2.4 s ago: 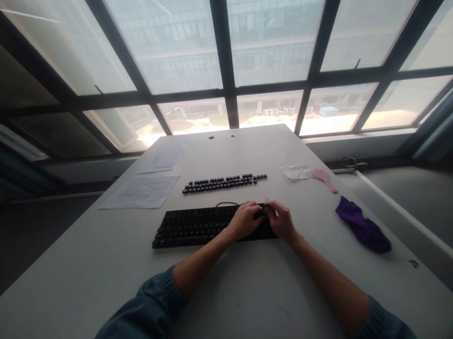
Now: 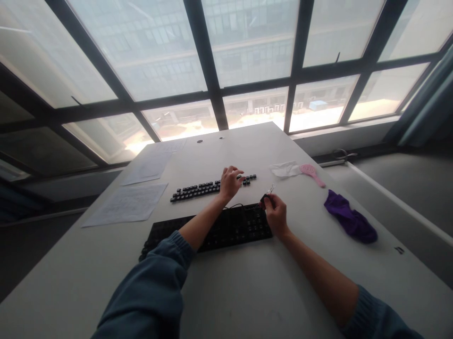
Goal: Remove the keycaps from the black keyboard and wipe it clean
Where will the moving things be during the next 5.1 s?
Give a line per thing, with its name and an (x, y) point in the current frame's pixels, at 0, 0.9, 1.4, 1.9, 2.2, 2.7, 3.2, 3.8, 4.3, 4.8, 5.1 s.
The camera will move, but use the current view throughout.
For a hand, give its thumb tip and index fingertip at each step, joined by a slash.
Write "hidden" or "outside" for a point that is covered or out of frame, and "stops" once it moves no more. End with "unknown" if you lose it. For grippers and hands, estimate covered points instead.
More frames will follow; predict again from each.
wire keycap puller: (265, 198) (257, 208) (268, 200) (268, 199) (270, 198) (270, 195) (270, 195) (281, 193) (272, 203) (267, 214) (265, 213)
small black keycap: hidden hidden hidden (264, 209) (256, 204) (252, 180) stops
left hand: (244, 177)/(244, 174) (252, 215)/(256, 213) (262, 218)/(262, 213) (262, 216)/(264, 210) (257, 208)/(257, 203) (256, 181)/(255, 179) (254, 178)/(253, 174) (271, 225)/(269, 212) (259, 228)/(259, 218) (259, 230)/(253, 224) (259, 232)/(254, 224)
right hand: (265, 197)/(264, 200) (258, 209)/(256, 212) (268, 200)/(266, 206) (268, 199)/(266, 203) (270, 196)/(268, 201) (271, 194)/(268, 200) (271, 194)/(268, 199) (282, 192)/(279, 196) (267, 210)/(268, 208) (261, 214)/(268, 221) (262, 215)/(268, 221)

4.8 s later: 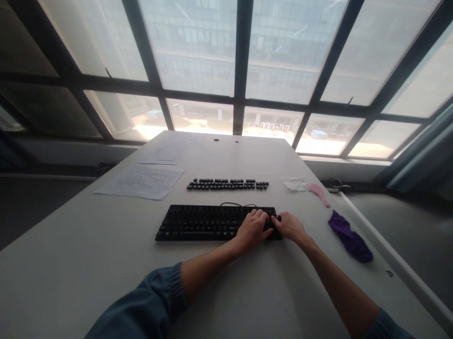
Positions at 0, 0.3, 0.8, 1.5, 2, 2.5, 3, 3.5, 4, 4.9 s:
wire keycap puller: (277, 218) (277, 218) (282, 195) (279, 187) (276, 188) (274, 188) (284, 198) (291, 207) (282, 207) (186, 205)
long black keycap: (273, 218) (274, 220) (280, 201) (273, 192) (271, 189) stops
left hand: (272, 231)/(268, 224) (272, 232)/(268, 224) (272, 231)/(269, 224) (273, 232)/(270, 224) (272, 231)/(269, 223) (272, 231)/(270, 224) (272, 229)/(271, 221) (260, 217)/(259, 214) (164, 219)/(165, 218) (169, 236)/(173, 229)
right hand: (273, 217)/(278, 226) (273, 219)/(278, 226) (278, 196)/(279, 204) (273, 187)/(277, 195) (270, 192)/(273, 193) (269, 190)/(272, 191) (284, 196)/(280, 197) (289, 208)/(286, 205) (276, 209)/(273, 208) (182, 207)/(182, 211)

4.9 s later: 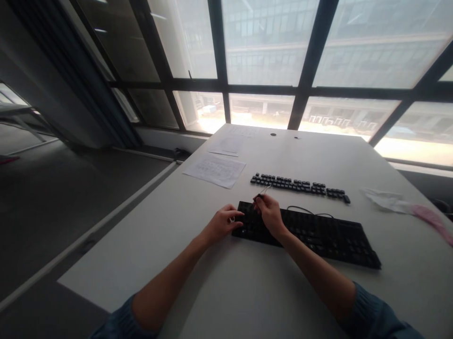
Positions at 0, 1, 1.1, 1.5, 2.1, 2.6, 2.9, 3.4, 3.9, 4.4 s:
wire keycap puller: (259, 197) (259, 198) (260, 197) (260, 198) (261, 197) (250, 204) (247, 209) (251, 211) (252, 209) (257, 203)
wide black keycap: (241, 216) (240, 191) (245, 188) (253, 184) stops
left hand: (243, 223)/(244, 216) (240, 193)/(240, 191) (243, 189)/(244, 186) (251, 185)/(251, 184) (249, 183)/(248, 179) (244, 202)/(247, 201) (242, 207)/(246, 206) (250, 225)/(248, 221) (249, 221)/(249, 219) (250, 219)/(252, 211)
right hand: (256, 198)/(253, 202) (257, 199)/(254, 203) (258, 199)/(255, 204) (257, 199)/(254, 203) (259, 199)/(256, 203) (250, 209)/(249, 214) (247, 214)/(245, 220) (249, 213)/(248, 221) (251, 211)/(249, 215) (256, 205)/(255, 212)

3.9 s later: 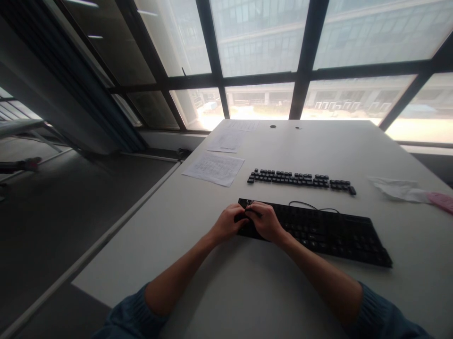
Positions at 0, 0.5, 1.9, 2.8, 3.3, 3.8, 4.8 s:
wire keycap puller: (248, 207) (254, 201) (261, 196) (262, 194) (256, 201) (249, 208) (257, 203)
small black keycap: hidden (247, 213) (257, 180) stops
left hand: (247, 220)/(248, 217) (248, 217)/(250, 209) (258, 184)/(259, 183) (247, 182)/(247, 184) (249, 203)/(250, 206) (246, 215)/(253, 213) (254, 214)/(255, 213)
right hand: (248, 210)/(246, 214) (252, 203)/(253, 211) (259, 197)/(258, 204) (261, 196)/(257, 199) (254, 205)/(254, 211) (251, 213)/(249, 218) (257, 206)/(254, 212)

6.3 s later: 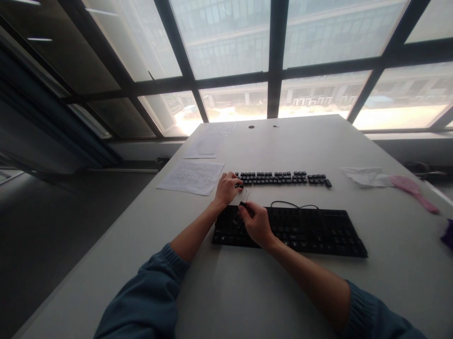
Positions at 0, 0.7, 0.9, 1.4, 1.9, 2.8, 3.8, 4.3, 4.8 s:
wire keycap puller: (242, 204) (245, 202) (243, 205) (233, 216) (239, 212) (242, 211) (241, 212) (248, 204) (247, 204)
small black keycap: hidden hidden hidden hidden hidden hidden hidden (240, 220) (230, 201)
left hand: (241, 188)/(243, 184) (230, 190)/(231, 191) (230, 208)/(235, 206) (229, 212)/(235, 209) (240, 227)/(240, 226) (242, 229)/(240, 226) (240, 224)/(239, 220) (239, 225)/(242, 219) (231, 204)/(231, 199)
right hand: (240, 208)/(239, 213) (244, 204)/(242, 209) (242, 209)/(241, 214) (233, 222)/(232, 228) (239, 217)/(238, 222) (241, 216)/(240, 222) (240, 216)/(239, 221) (246, 206)/(245, 212) (245, 206)/(244, 210)

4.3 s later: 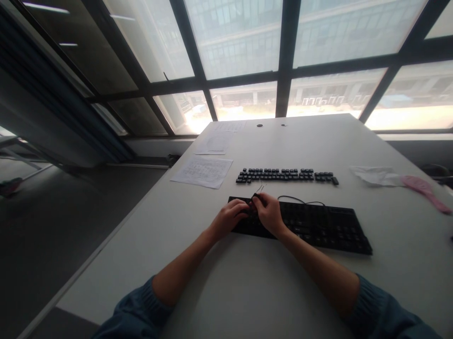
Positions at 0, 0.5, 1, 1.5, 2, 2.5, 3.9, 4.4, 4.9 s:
small black keycap: (248, 210) (239, 193) (254, 180) (253, 180) (254, 181) (254, 181) (254, 181) (254, 181) hidden
small black keycap: hidden hidden hidden hidden hidden hidden hidden (253, 211) (253, 183)
left hand: (247, 215)/(249, 210) (239, 196)/(239, 191) (255, 183)/(256, 181) (252, 182)/(254, 180) (244, 181)/(247, 177) (247, 206)/(252, 206) (254, 216)/(255, 213) (253, 215)/(255, 211) (252, 187)/(253, 184)

